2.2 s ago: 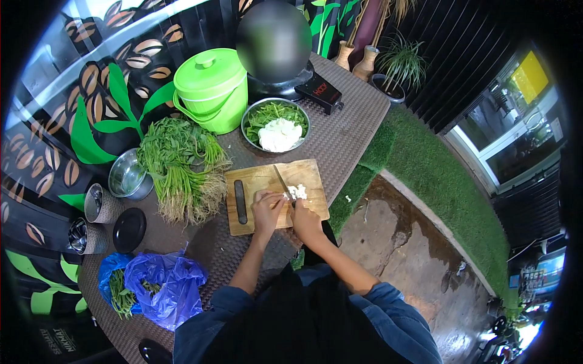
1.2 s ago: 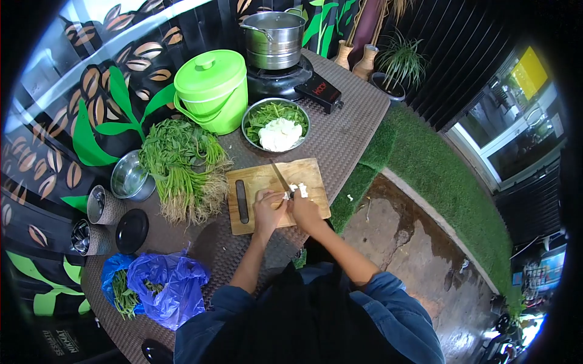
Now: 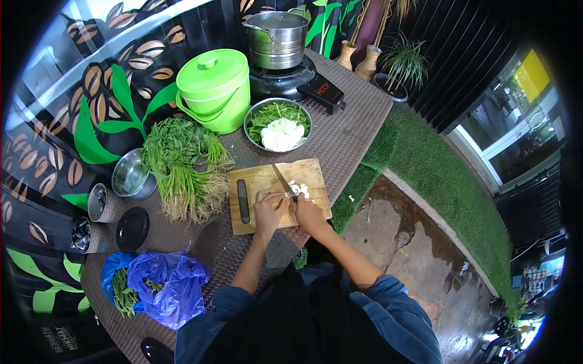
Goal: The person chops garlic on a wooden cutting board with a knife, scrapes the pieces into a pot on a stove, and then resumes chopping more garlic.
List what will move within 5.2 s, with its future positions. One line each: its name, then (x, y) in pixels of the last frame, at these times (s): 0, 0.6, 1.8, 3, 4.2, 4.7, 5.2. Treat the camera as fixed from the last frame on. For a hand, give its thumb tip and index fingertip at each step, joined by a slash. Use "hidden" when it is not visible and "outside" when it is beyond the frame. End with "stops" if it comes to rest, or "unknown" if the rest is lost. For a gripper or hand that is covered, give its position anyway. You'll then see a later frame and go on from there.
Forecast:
kitchen knife: (284, 182) (283, 183) (282, 186) (317, 197) (301, 200) (309, 193) (307, 199)
white garlic pieces: (291, 192) (291, 193) (293, 193) (298, 192) (289, 195) (279, 190) (278, 193)
left hand: (285, 197)/(284, 194) (281, 197)/(283, 194) (283, 197)/(282, 194) (287, 195)/(286, 190) (281, 193)/(279, 188) (294, 196)/(293, 191) (296, 206)/(299, 202)
right hand: (294, 204)/(302, 199) (290, 206)/(298, 202) (295, 211)/(299, 208) (322, 214)/(329, 211) (303, 219)/(311, 217) (312, 213)/(317, 213) (310, 218)/(317, 217)

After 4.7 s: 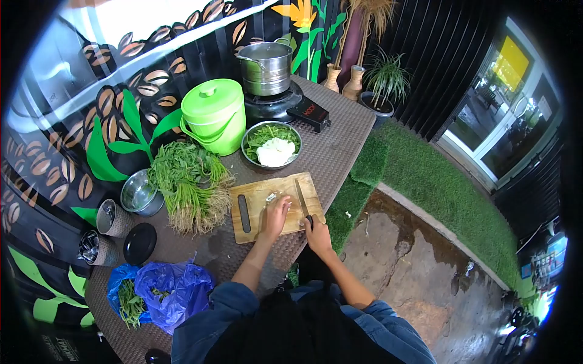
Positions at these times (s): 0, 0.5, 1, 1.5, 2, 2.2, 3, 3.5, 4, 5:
white garlic pieces: (275, 198) (274, 201) (274, 202) (295, 206) (294, 204) (297, 204) (297, 205) stops

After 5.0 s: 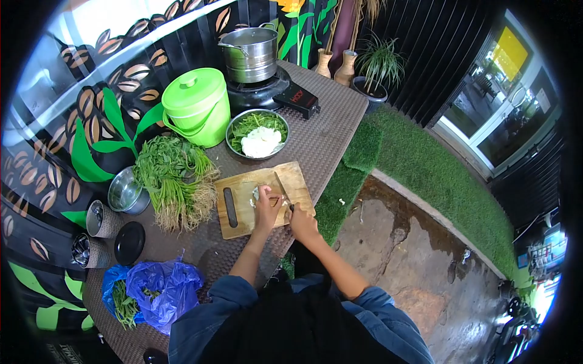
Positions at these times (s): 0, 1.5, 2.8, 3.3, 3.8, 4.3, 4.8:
white garlic pieces: (281, 201) (280, 204) (277, 205) (273, 210) stops
left hand: (281, 195)/(271, 187) (280, 202)/(280, 199) (278, 201)/(278, 200) (285, 211)/(281, 203) (281, 209)/(279, 207) stops

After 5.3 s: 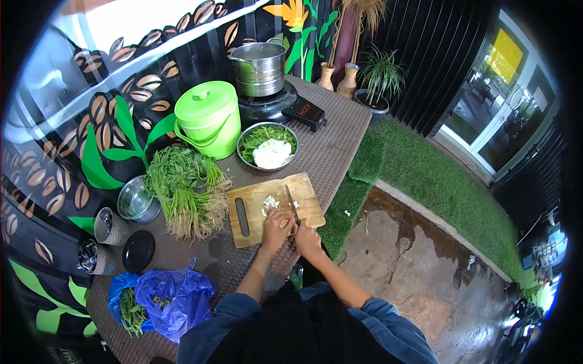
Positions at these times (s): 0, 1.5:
white garlic pieces: (275, 206) (292, 213)
right hand: (293, 224)/(304, 223) (304, 217)/(313, 217)

